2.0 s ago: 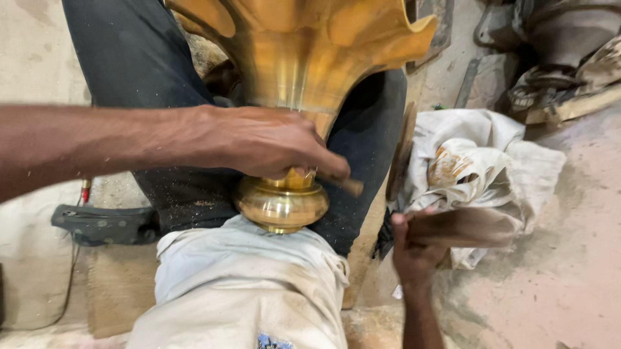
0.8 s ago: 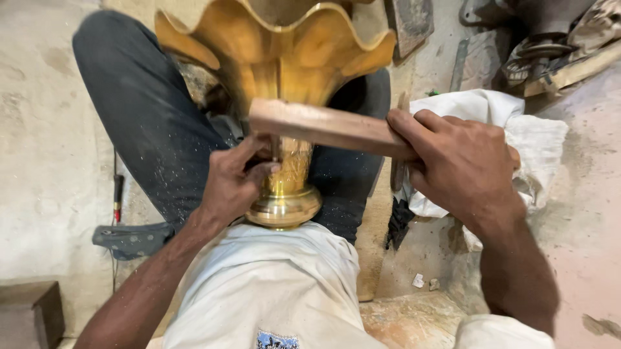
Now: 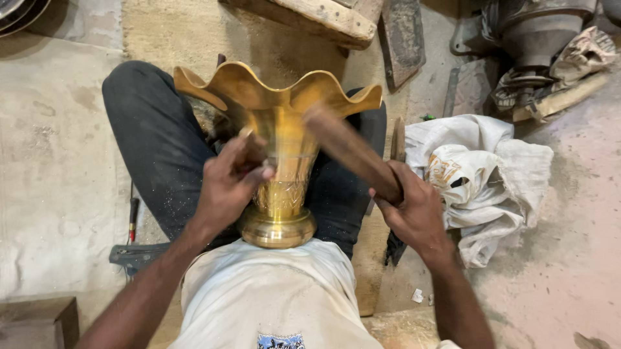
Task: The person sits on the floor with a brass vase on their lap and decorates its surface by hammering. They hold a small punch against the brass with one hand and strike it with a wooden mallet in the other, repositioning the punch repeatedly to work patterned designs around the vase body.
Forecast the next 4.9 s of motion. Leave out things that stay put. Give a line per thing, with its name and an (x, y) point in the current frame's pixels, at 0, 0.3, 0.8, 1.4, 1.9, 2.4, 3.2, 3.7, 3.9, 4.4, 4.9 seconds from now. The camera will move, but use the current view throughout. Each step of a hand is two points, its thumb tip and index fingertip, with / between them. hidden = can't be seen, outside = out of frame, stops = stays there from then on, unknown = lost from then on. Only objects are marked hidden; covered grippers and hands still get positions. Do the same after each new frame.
small metal punch: (256, 150) (322, 158) (334, 168) (324, 162) (310, 161) (297, 163) (282, 170) (276, 169) (274, 171) (268, 178) (260, 185)
wooden mallet stick: (361, 160) (372, 166) (369, 172) (415, 166) (400, 150) (348, 158) (336, 155) (338, 150) (326, 155) (318, 159) (318, 160)
left hand: (270, 171)/(265, 147) (304, 169)/(342, 152) (312, 173)/(347, 160) (306, 175)/(328, 159) (293, 172)/(314, 154) (285, 176)/(304, 151) (269, 182)/(288, 163) (268, 187)/(277, 157) (264, 187)/(276, 160) (260, 188)/(272, 166) (261, 203)/(261, 171)
right hand: (373, 195)/(384, 165) (356, 203)/(383, 181) (369, 201)/(388, 180) (375, 184)/(396, 161) (372, 186)/(377, 161) (368, 175)/(373, 151) (356, 173)/(361, 148) (350, 174)/(358, 153) (352, 177)/(355, 158) (352, 166)/(353, 153) (353, 170)/(350, 164)

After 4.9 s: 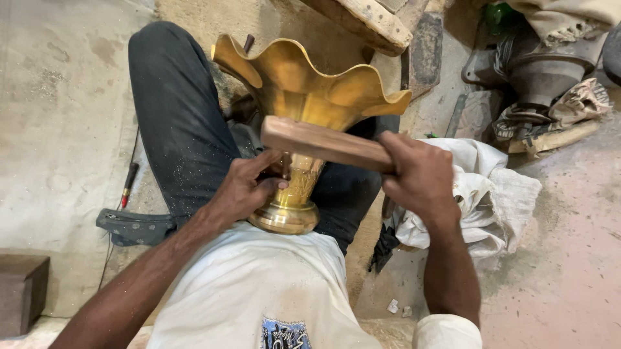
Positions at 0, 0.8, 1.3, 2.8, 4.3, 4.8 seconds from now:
brass vase with wavy rim: (298, 129) (298, 129) (298, 129) (298, 129) (305, 145) (303, 135)
small metal punch: (286, 165) (352, 154) (347, 150) (315, 151) (282, 71) (274, 106)
wooden mallet stick: (347, 149) (400, 170) (394, 163) (413, 152) (355, 181) (369, 170)
left hand: (283, 183)/(290, 151) (332, 159)/(366, 146) (322, 157)/(356, 143) (288, 161)/(320, 139) (284, 97)/(293, 71) (298, 128)/(291, 95)
right hand: (380, 164)/(379, 157) (378, 190)/(403, 178) (390, 185)/(414, 167) (382, 178)/(402, 153) (325, 217)/(335, 186) (336, 196)/(355, 173)

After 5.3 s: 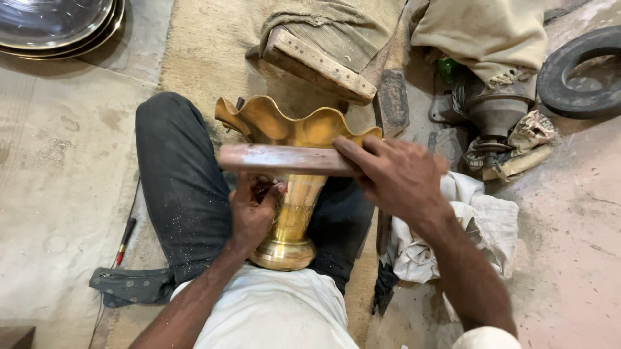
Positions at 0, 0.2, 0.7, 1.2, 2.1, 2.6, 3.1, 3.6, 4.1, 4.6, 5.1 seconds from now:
small metal punch: (266, 180) (265, 175) (277, 176) (281, 173) (292, 180) (297, 186) (299, 189) (303, 194) (304, 204) (270, 167) (275, 176)
wooden mallet stick: (320, 162) (295, 144) (333, 149) (344, 151) (353, 163) (351, 169) (351, 174) (354, 182) (350, 191) (359, 153) (337, 151)
left hand: (282, 182)/(269, 164) (281, 181)/(268, 161) (281, 187)/(273, 154) (283, 185)/(280, 154) (294, 191)/(293, 163) (294, 197)/(298, 168) (296, 200)/(301, 179) (302, 203)/(306, 178) (304, 215)/(314, 191) (286, 180)/(273, 157) (287, 181)/(276, 160)
right hand: (354, 172)/(341, 141) (346, 161)/(326, 142) (360, 157)/(344, 138) (370, 159)/(356, 139) (377, 173)/(374, 156) (379, 178)/(373, 162) (381, 188)/(372, 168) (384, 195)/(378, 176) (380, 205)/(373, 180) (382, 188)/(392, 161) (364, 162)/(353, 134)

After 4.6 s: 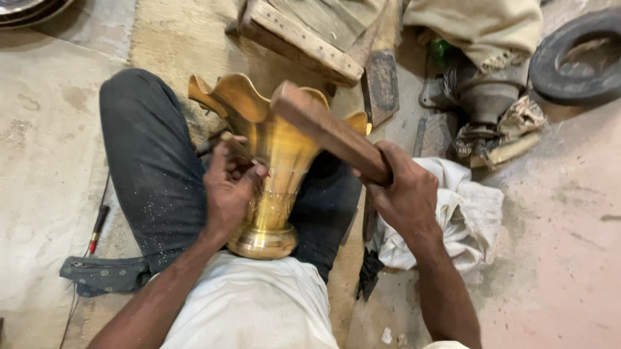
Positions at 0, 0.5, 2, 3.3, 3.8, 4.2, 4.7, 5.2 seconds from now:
small metal punch: (244, 153) (250, 162) (275, 162) (287, 172) (278, 145) (324, 144) stops
wooden mallet stick: (340, 139) (315, 136) (336, 144) (353, 143) (345, 167) (372, 157) (398, 124) (377, 143)
left hand: (262, 168)/(248, 142) (263, 169)/(251, 146) (278, 174)/(274, 143) (283, 186)/(292, 160) (285, 162)/(285, 138) (311, 155)/(332, 131) (303, 155)/(335, 131) (308, 155)/(326, 147)
right hand: (364, 177)/(374, 148) (344, 149)/(332, 118) (369, 156)/(364, 136) (365, 176)/(372, 157) (366, 200)/(374, 177) (362, 196)/(387, 172) (391, 181)/(408, 151) (387, 190)/(396, 156)

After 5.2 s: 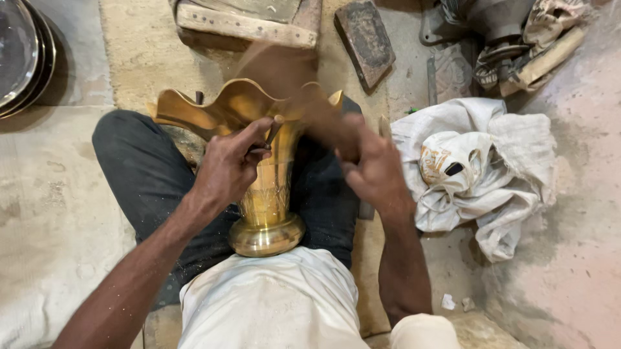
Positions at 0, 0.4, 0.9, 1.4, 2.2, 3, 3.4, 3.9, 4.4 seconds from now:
small metal punch: (273, 132) (273, 134) (278, 143) (278, 156) (270, 168) (251, 129) (256, 133) (262, 137) (287, 146)
wooden mallet stick: (320, 114) (336, 115) (366, 124) (345, 152) (334, 184) (361, 152) (324, 120) (323, 136) (355, 165)
left hand: (257, 148)/(270, 135) (256, 153)/(275, 126) (263, 162)/(284, 135) (256, 168)/(282, 148) (249, 176)/(286, 157) (247, 145)/(252, 116) (241, 149)/(255, 119) (243, 153)/(262, 120) (258, 151)/(291, 138)
right hand: (350, 162)/(345, 122) (347, 158)/(356, 128) (343, 170)/(354, 145) (342, 182)/(349, 160) (349, 195)/(360, 189) (340, 189)/(361, 178) (349, 157)/(350, 135) (360, 160)/(361, 137) (357, 184)/(367, 175)

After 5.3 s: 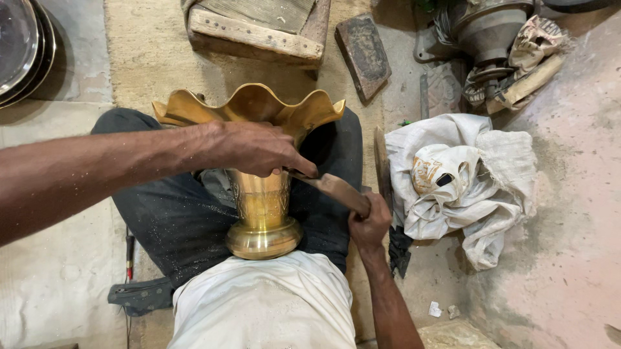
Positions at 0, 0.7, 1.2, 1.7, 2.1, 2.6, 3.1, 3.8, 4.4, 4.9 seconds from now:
brass vase with wavy rim: (259, 162) (259, 162) (259, 162) (259, 162) (259, 162) (259, 162) (259, 162) (259, 162) (250, 163) (222, 167)
small metal punch: (304, 177) (275, 143) (251, 134) (268, 147) (260, 144) (265, 147) (268, 156) (263, 177) (181, 149) (218, 142)
wooden mallet stick: (346, 195) (344, 140) (331, 127) (329, 146) (331, 147) (322, 145) (327, 164) (334, 184) (359, 68) (304, 79)
left hand: (282, 168)/(317, 176) (250, 155)/(279, 131) (257, 151)/(254, 122) (253, 157)/(269, 132) (261, 160)/(262, 132) (256, 162)/(267, 136) (254, 168)/(271, 145) (248, 179)/(280, 171) (206, 162)/(185, 136) (236, 159)/(213, 125)
right hand: (358, 199)/(364, 194) (374, 163)/(368, 147) (378, 149)/(366, 125) (356, 167)/(361, 139) (364, 174)/(363, 138) (347, 177)/(355, 143) (353, 195)/(359, 162) (360, 201)/(369, 195) (315, 111)/(337, 93) (288, 126)/(313, 108)

